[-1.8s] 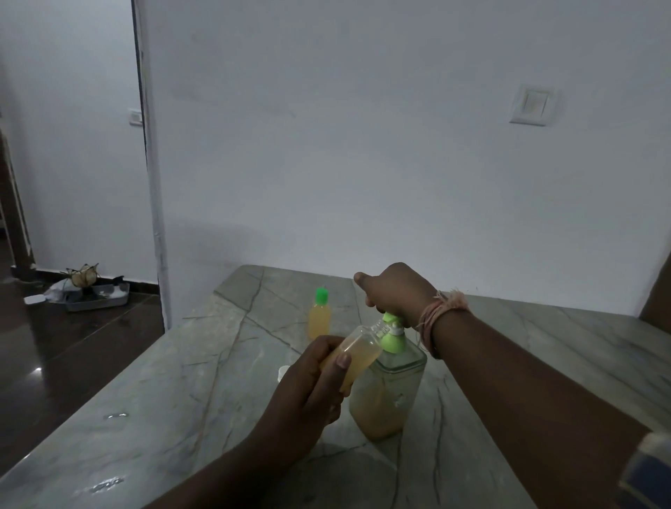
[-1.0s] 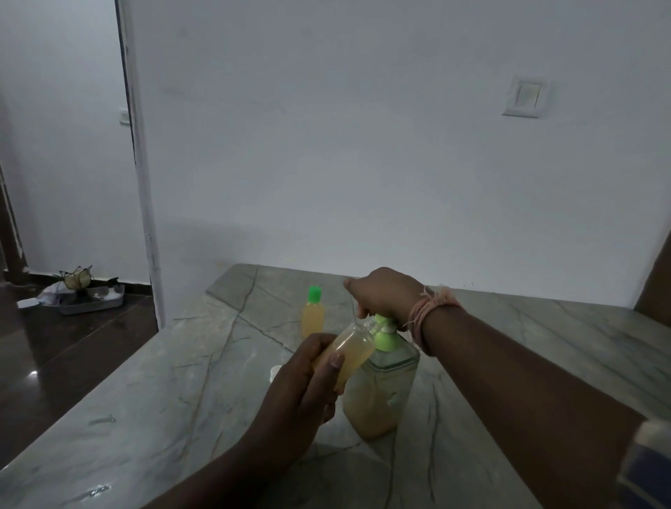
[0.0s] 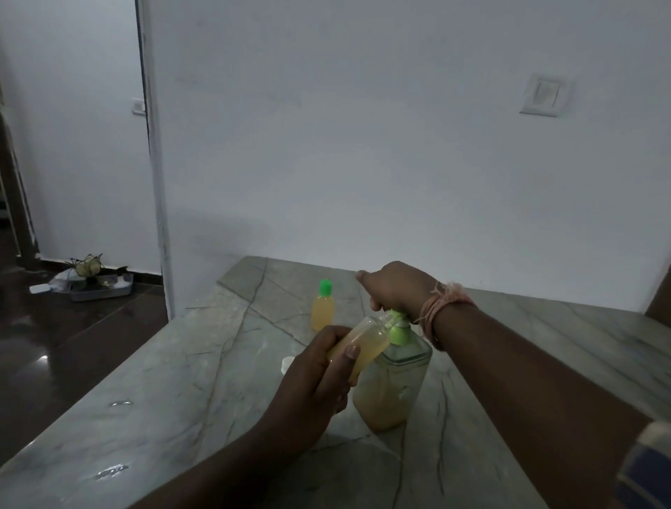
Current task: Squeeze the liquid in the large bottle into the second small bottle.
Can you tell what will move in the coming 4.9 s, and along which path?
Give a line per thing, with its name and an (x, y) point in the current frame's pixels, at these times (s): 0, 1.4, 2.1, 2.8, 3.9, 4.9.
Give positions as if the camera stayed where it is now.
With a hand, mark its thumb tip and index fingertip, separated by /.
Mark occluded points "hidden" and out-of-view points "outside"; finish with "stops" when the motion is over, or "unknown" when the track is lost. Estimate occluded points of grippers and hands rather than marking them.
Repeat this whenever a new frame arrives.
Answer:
right hand: (365, 268)/(375, 303) (361, 284)/(375, 309) (358, 275)/(375, 302) (355, 278)/(374, 307) (361, 266)/(379, 304) (366, 263)/(377, 303)

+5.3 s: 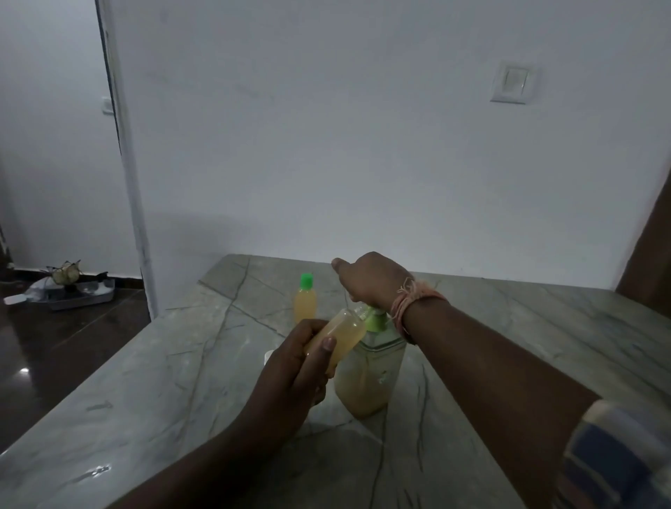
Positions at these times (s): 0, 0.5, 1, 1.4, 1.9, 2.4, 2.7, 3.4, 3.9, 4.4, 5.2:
right hand: (337, 257)/(353, 290) (337, 256)/(353, 291) (338, 256)/(353, 291) (339, 258)/(353, 287) (339, 260)/(351, 287) (348, 263)/(350, 291) (347, 257)/(353, 290) (346, 256)/(354, 290) (360, 264)/(356, 282) (370, 275)/(365, 281) (368, 277)/(362, 281)

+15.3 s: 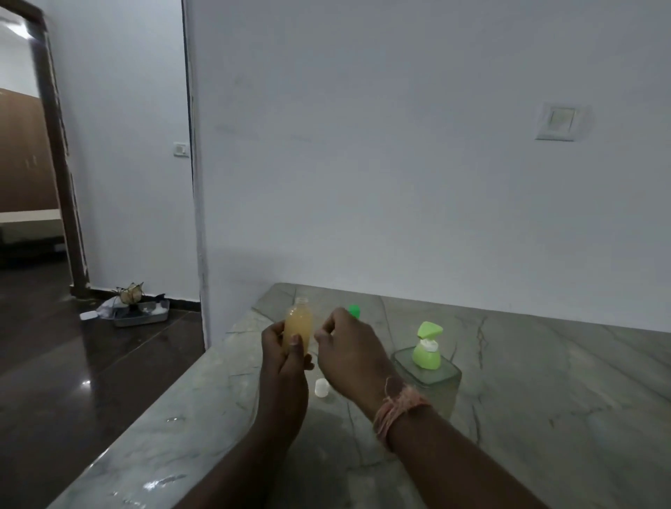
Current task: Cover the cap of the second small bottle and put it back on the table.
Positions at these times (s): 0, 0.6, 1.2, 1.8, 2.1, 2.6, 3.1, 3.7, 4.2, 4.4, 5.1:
small clear bottle of yellow liquid (white-capped): (298, 330) (311, 334) (318, 330) (322, 338) (322, 336) (313, 332) (305, 344) (313, 337) (327, 332) (326, 337) (326, 331)
small white bottle cap: (322, 387) (327, 341) (333, 293) (331, 307) (330, 304) (314, 300) hidden hidden hidden hidden (328, 311)
left hand: (299, 331)/(296, 323) (305, 339)/(305, 327) (316, 336)/(319, 326) (320, 334)/(323, 327) (317, 335)/(324, 328) (302, 332)/(315, 322) (287, 327)/(311, 340) (287, 325)/(316, 338) (286, 327)/(301, 323) (287, 329)/(302, 325) (313, 333)/(324, 329)
right hand: (317, 327)/(323, 330) (325, 362)/(325, 343) (331, 292)/(326, 275) (329, 310)/(323, 305) (310, 275)/(343, 301) (307, 303)/(316, 299) (284, 301)/(331, 312) (298, 295)/(332, 316) (326, 311)/(330, 307) (326, 311)/(328, 313) (329, 287)/(336, 293)

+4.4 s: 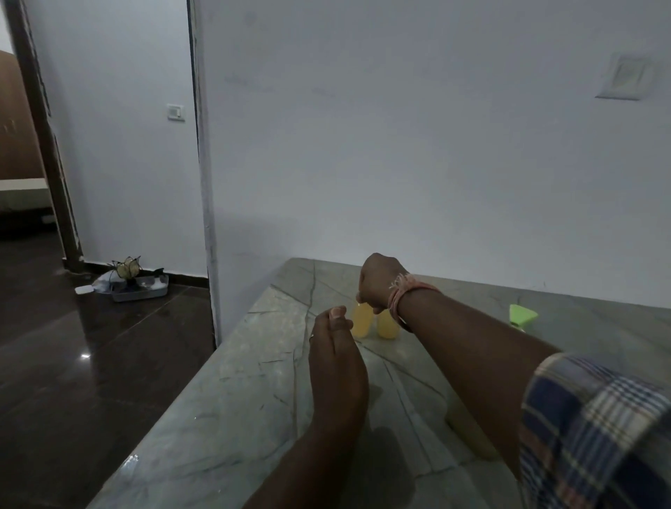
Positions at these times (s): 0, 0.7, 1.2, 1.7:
large clear bottle with green pump: (475, 411) (475, 411) (475, 411) (469, 329)
left hand: (333, 313)/(349, 307) (367, 317)/(377, 313) (491, 362)/(462, 330) (499, 322)/(448, 292)
right hand: (364, 290)/(366, 292) (380, 264)/(388, 271) (605, 275)/(579, 285) (524, 302)/(484, 312)

